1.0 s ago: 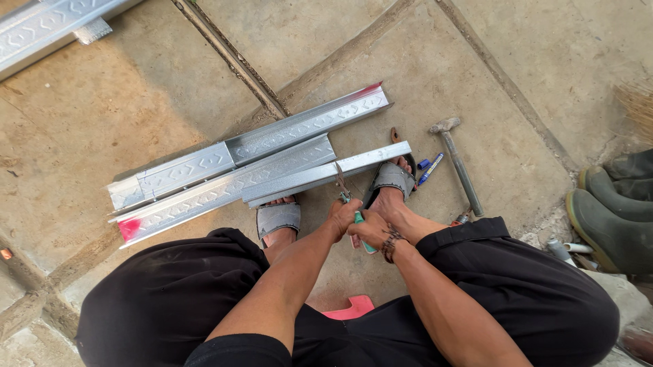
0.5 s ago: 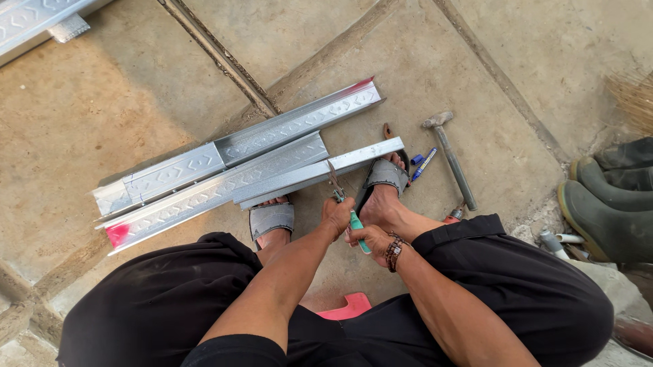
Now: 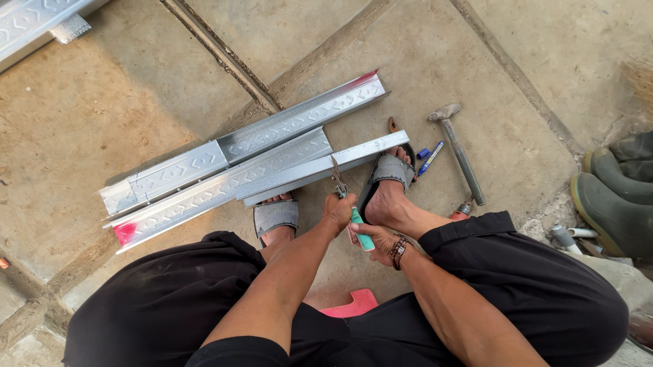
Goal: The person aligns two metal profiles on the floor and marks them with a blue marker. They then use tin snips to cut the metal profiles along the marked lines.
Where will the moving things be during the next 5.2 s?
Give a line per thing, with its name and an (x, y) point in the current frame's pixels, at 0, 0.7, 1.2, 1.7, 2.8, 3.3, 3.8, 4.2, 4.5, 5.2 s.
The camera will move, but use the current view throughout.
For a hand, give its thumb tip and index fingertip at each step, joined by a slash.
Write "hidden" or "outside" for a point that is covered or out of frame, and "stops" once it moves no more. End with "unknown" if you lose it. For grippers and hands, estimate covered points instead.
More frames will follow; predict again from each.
green-handled tin snips: (347, 203) (346, 204) (348, 205) (347, 201) (356, 206) (354, 203) (355, 207) (358, 209) (360, 211) (351, 209)
left hand: (354, 197)/(350, 204) (359, 210)/(354, 218) (361, 211)/(353, 220) (361, 209)/(355, 218) (367, 215)/(363, 222) (362, 200)/(346, 216) (315, 171)/(313, 166) (319, 174)/(317, 171) (321, 175)/(318, 173) (370, 213)/(364, 225)
right hand: (357, 226)/(353, 233) (351, 238)/(347, 224) (351, 239)/(353, 241) (349, 234)/(351, 236) (363, 242)/(365, 227) (360, 236)/(362, 236) (356, 230)/(357, 234) (353, 241)/(362, 243) (358, 238)/(363, 240) (348, 233)/(355, 239)

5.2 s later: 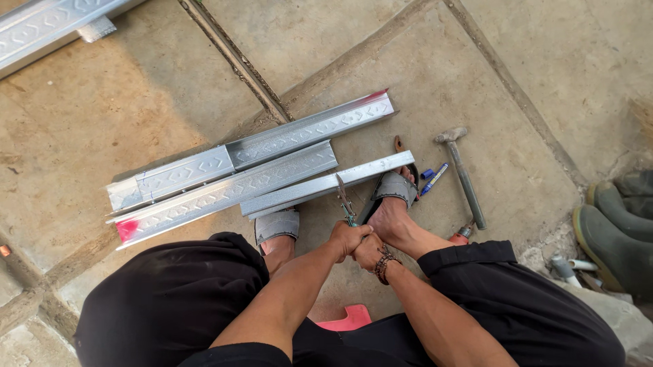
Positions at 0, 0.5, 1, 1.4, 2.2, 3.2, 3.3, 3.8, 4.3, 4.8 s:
green-handled tin snips: (352, 222) (356, 221) (359, 222) (359, 222) (358, 221) (353, 219) (355, 219) (357, 220) (358, 221) (357, 257)
left hand: (371, 228)/(364, 239) (373, 227)/(362, 236) (333, 202)/(327, 175) (331, 196)/(328, 177) (349, 203)/(341, 199) (318, 195)/(312, 169) (312, 183)/(311, 174) (312, 182)/(313, 179) (313, 184)/(314, 180) (309, 177)/(311, 174)
right hand: (347, 246)/(354, 252) (352, 250)/(362, 257) (361, 244)/(369, 252) (359, 246)/(364, 246) (360, 252)/(366, 248) (340, 244)/(353, 241) (344, 245)/(359, 246) (356, 241)/(365, 254) (359, 247)/(362, 256) (364, 276)/(363, 281)

